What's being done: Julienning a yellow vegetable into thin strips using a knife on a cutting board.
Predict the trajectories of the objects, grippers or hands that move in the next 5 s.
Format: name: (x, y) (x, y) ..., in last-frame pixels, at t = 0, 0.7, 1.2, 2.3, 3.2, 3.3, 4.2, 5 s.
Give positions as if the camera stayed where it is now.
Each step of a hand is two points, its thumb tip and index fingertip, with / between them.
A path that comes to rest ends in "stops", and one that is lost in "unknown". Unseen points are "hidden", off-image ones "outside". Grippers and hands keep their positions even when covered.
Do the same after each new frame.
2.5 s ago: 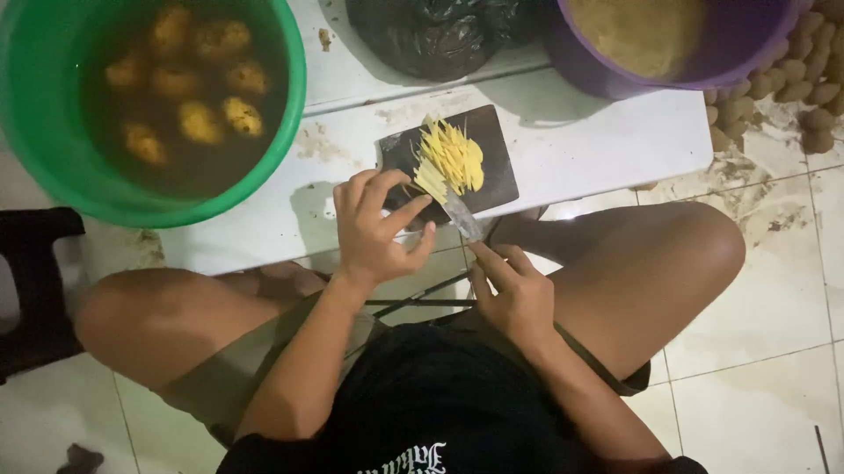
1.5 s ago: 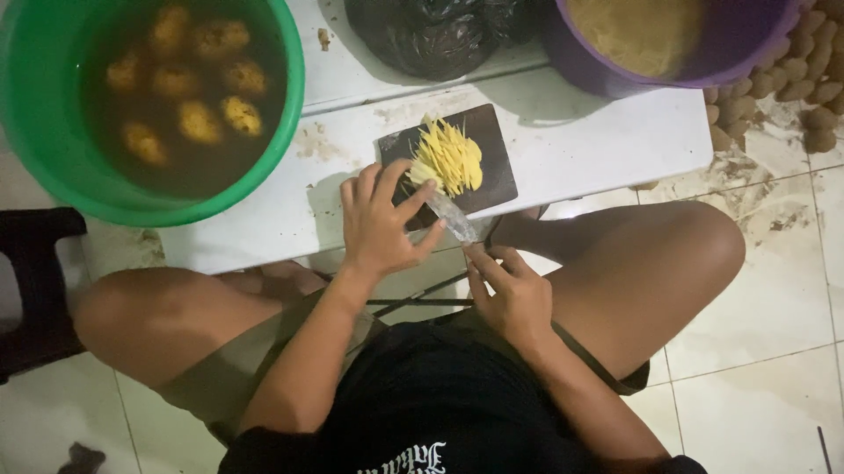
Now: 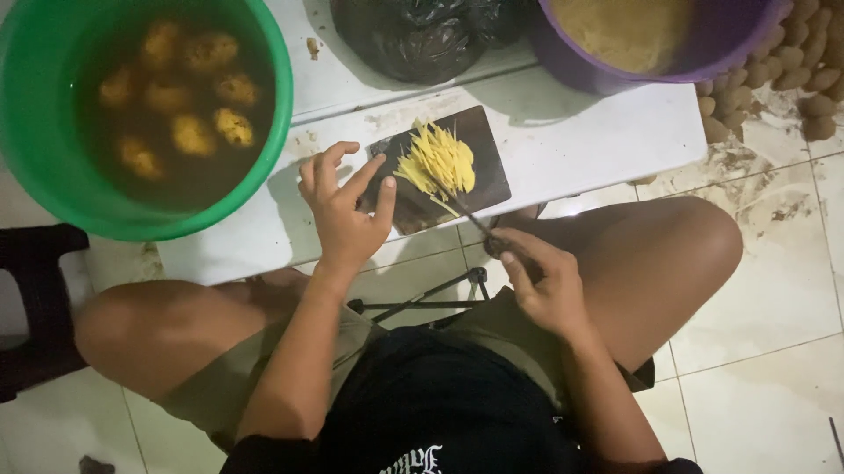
kitchen knife: (472, 219) (526, 188) (525, 189) (438, 228) (446, 226) (443, 231) (436, 231) (440, 237)
yellow potato slice: hidden hidden hidden (382, 195) (405, 198) (405, 195) (398, 193) (399, 190)
left hand: (392, 177)/(390, 159) (443, 161)/(464, 148) (453, 165)/(468, 159) (368, 196)/(366, 181) (398, 183)/(400, 175) (396, 183)/(396, 177) (397, 189)/(397, 187) (401, 190)/(398, 192)
right hand: (504, 254)/(493, 232) (547, 235)/(541, 207) (541, 236)/(538, 207) (461, 266)/(448, 241) (467, 266)/(459, 238) (462, 272)/(453, 245) (456, 271)/(444, 256) (459, 280)/(448, 259)

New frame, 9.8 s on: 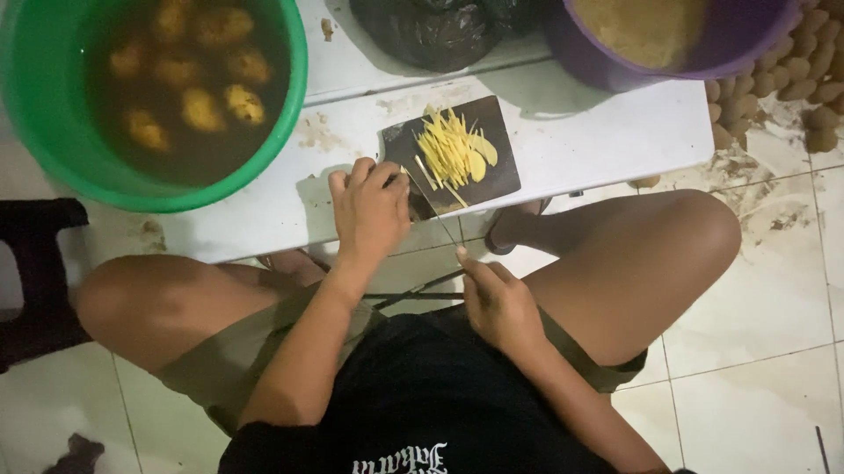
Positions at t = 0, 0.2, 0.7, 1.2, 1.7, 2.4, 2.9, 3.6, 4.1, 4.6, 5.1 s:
kitchen knife: (451, 238) (460, 243) (462, 232) (439, 222) (439, 224) (459, 231) (446, 234) (439, 230) (458, 237) (444, 236) (440, 233)
right hand: (471, 281)/(461, 263) (483, 296)/(472, 272) (476, 269)/(477, 247) (458, 261)/(459, 241) (453, 263)/(457, 242) (470, 272)/(473, 257) (461, 271)/(462, 256) (452, 268)/(454, 246) (466, 276)/(470, 259) (460, 276)/(462, 259) (456, 273)/(458, 251)

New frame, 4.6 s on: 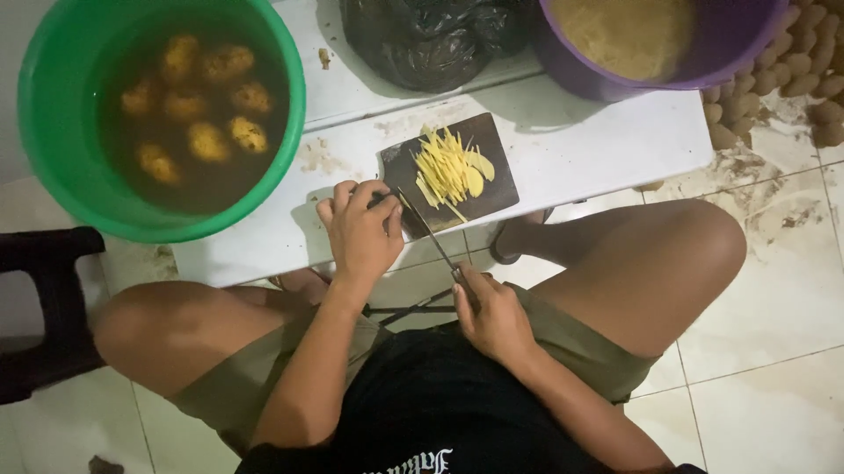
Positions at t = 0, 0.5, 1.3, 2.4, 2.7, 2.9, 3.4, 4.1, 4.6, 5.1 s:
kitchen knife: (440, 249) (436, 246) (452, 238) (456, 238) (465, 230) (464, 233) (467, 234) (461, 246) stops
left hand: (398, 206)/(399, 205) (395, 201)/(400, 204) (406, 199)/(401, 195) (405, 182)/(403, 190) (403, 184)/(397, 190) (410, 186)/(401, 192) (415, 196)/(403, 182) (475, 167)/(492, 163) (479, 161)/(492, 160) (484, 172)/(499, 170)
right hand: (458, 288)/(459, 271) (454, 286)/(455, 263) (468, 282)/(468, 257) (475, 280)/(468, 252) (482, 275)/(476, 251) (480, 278)/(476, 253) (483, 276)/(480, 252) (480, 282)/(477, 260) stops

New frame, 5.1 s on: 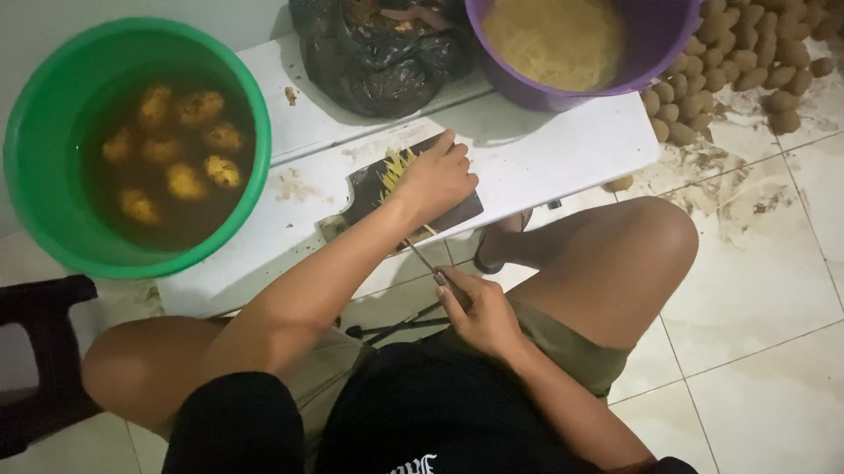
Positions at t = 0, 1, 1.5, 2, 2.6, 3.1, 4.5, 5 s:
yellow oval potato slice: hidden (469, 164) (414, 177) (397, 166) (363, 210) (368, 210) (379, 212) (376, 213)
left hand: (444, 182)/(457, 179) (461, 168)/(469, 165) (429, 178)/(432, 171) (420, 156)/(420, 154) (357, 199)/(358, 195) (361, 202)/(358, 200) (381, 223)/(370, 209) (377, 222)/(380, 214)
right hand: (443, 290)/(440, 269) (441, 288)/(440, 267) (439, 286)/(437, 266) (438, 288)/(437, 266) (438, 281)/(437, 261) (441, 276)/(441, 257) (437, 281)/(437, 262) (425, 289)/(429, 273)

